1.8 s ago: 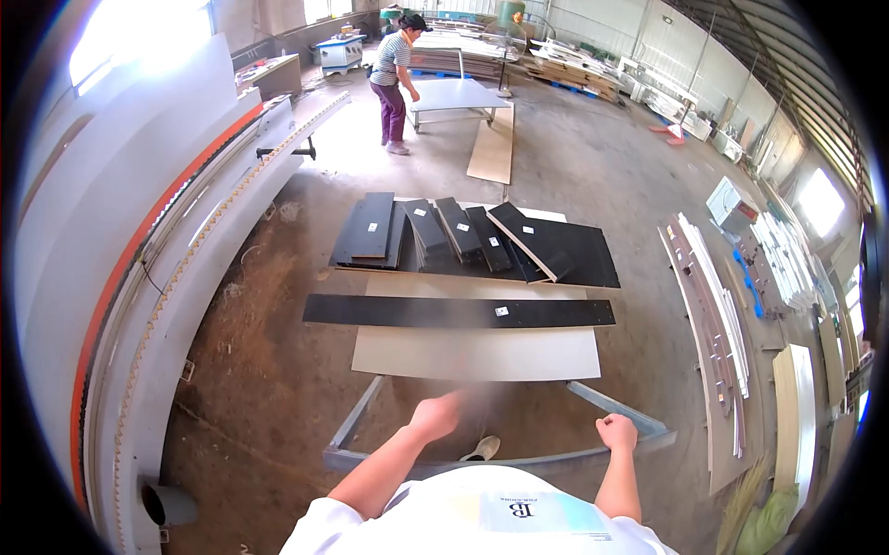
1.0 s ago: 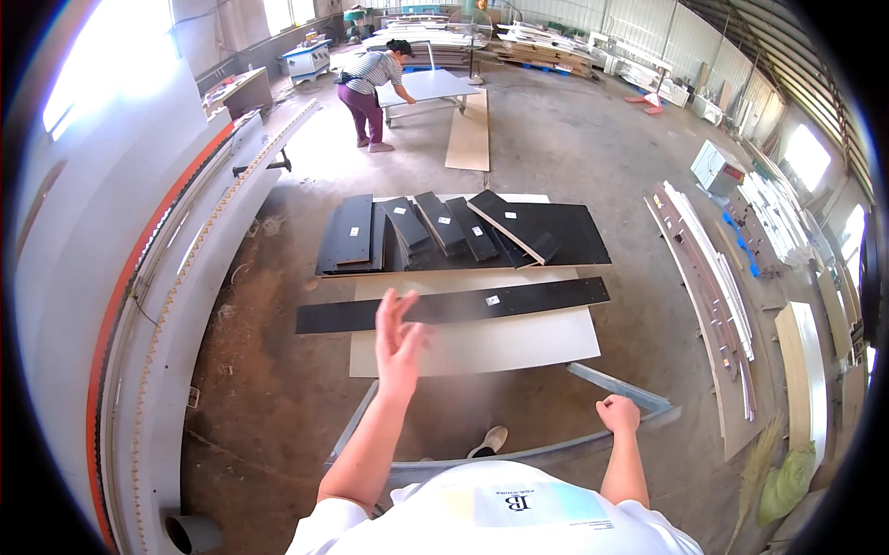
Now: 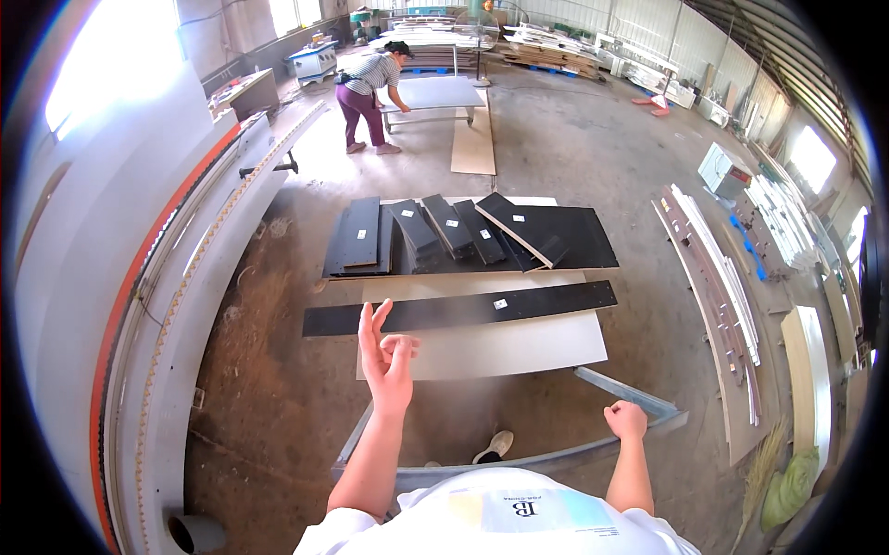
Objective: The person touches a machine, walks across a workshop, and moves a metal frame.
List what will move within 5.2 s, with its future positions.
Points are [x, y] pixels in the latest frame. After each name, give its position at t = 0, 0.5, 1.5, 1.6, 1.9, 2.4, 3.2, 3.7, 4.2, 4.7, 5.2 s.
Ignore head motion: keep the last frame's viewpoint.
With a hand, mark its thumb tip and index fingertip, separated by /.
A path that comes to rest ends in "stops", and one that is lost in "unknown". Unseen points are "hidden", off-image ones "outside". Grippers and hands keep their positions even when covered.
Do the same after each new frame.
left hand: [403, 339]/[368, 301] [409, 348]/[376, 312] [406, 350]/[364, 315] [407, 350]/[365, 315] [396, 351]/[363, 313] [458, 447]/[459, 439] [461, 419]/[461, 403] [390, 346]/[354, 310] [450, 422]/[450, 413] [447, 444]/[447, 438] [450, 446]/[449, 438]

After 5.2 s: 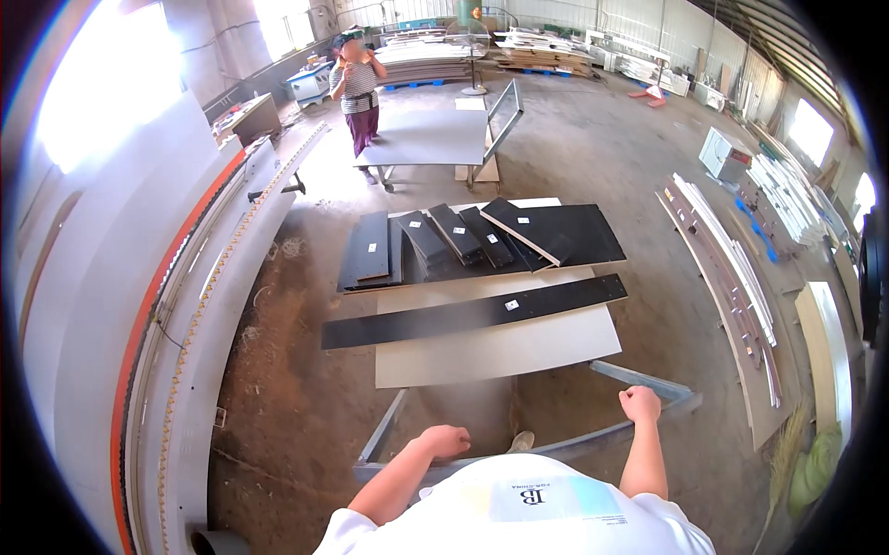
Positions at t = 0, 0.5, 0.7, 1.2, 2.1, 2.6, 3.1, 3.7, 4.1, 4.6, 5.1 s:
left hand: [468, 445]/[467, 437] [467, 439]/[466, 434] [466, 437]/[465, 433] [541, 422]/[540, 424] outside outside outside outside outside [491, 408]/[506, 406] [449, 438]/[455, 439]

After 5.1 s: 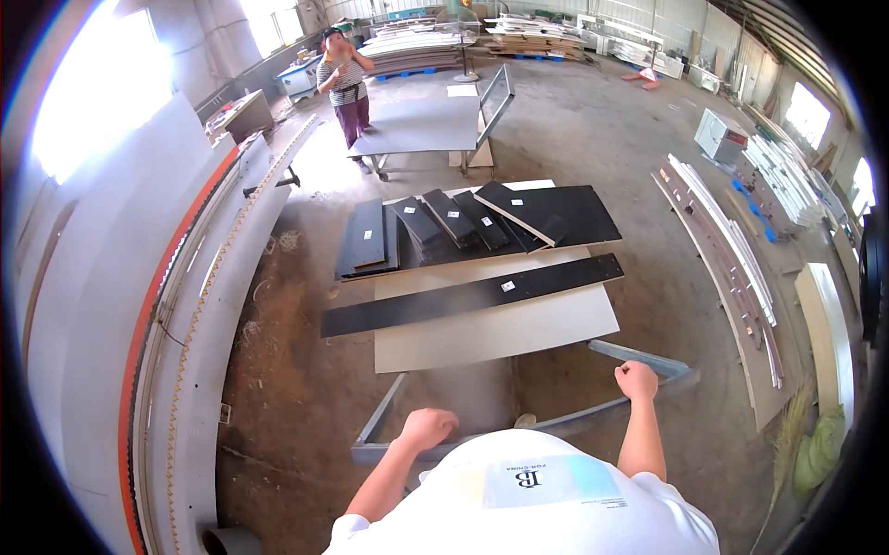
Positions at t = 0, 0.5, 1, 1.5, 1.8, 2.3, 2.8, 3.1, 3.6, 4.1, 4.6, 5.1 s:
metal-framed cart loaded with panels: [495, 325] [495, 325] [495, 325] [495, 325] [495, 325] [494, 329] [493, 338] [498, 347] [515, 376] [522, 415] [520, 473] [520, 518]
left hand: [448, 421]/[455, 422] [448, 421]/[457, 422] [449, 430]/[454, 429] [390, 325]/[397, 309] [327, 309]/[327, 276] [432, 419]/[427, 417] [432, 414]/[428, 420] [428, 416]/[423, 421] [411, 443]/[408, 446] [433, 489]/[425, 489] [473, 550]/[467, 549] outside
right hand: [620, 369]/[624, 373] [619, 369]/[623, 373] [622, 357]/[624, 371] [619, 363]/[623, 366] [627, 362]/[627, 367] [580, 376]/[587, 383] [553, 386]/[563, 394] [551, 389]/[562, 395] [545, 424]/[553, 429] [565, 461]/[573, 465] [601, 500]/[609, 503] [600, 542]/[607, 542]

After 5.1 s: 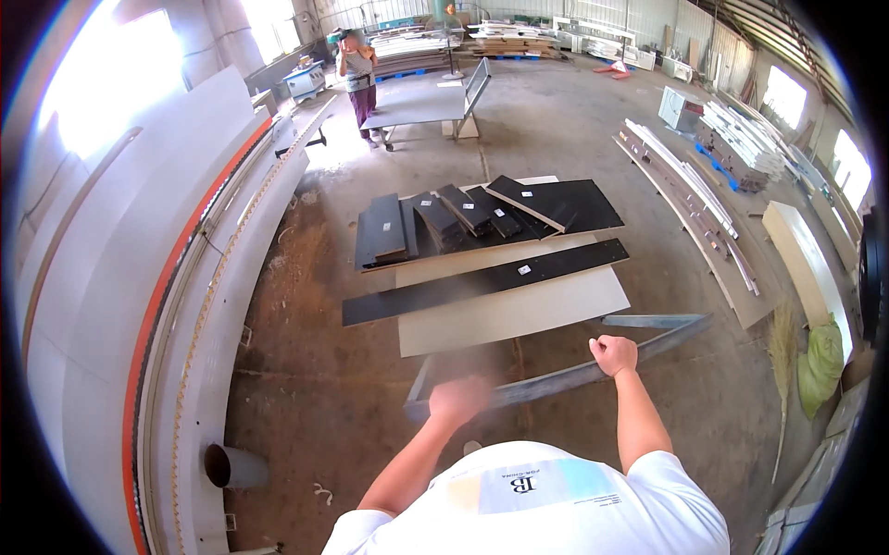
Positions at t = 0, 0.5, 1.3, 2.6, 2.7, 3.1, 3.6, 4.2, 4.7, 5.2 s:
metal-framed cart loaded with panels: [513, 309] [536, 346] [571, 369] [502, 455] [503, 464] [514, 508] outside outside outside hidden
left hand: [485, 389]/[475, 394] [454, 398]/[445, 406] [446, 440]/[437, 446] [414, 485]/[412, 484] [410, 488]/[407, 488] [393, 520]/[389, 519] outside outside outside unknown
right hand: [593, 341]/[601, 349] [580, 365]/[589, 374] [579, 407]/[585, 412] [570, 468]/[570, 469] [565, 474]/[568, 475] [547, 517]/[553, 517] outside outside outside unknown

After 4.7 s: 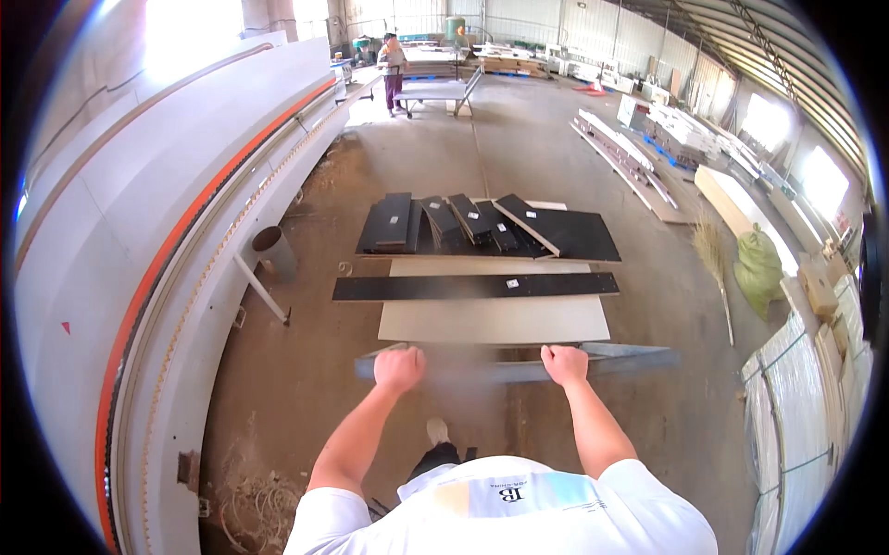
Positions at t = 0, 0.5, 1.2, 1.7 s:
metal-framed cart loaded with panels: [495, 316] [495, 403] [490, 543] outside
left hand: [420, 352]/[413, 363] [397, 448]/[391, 455] outside outside
right hand: [546, 346]/[554, 358] [562, 439]/[572, 445] outside outside

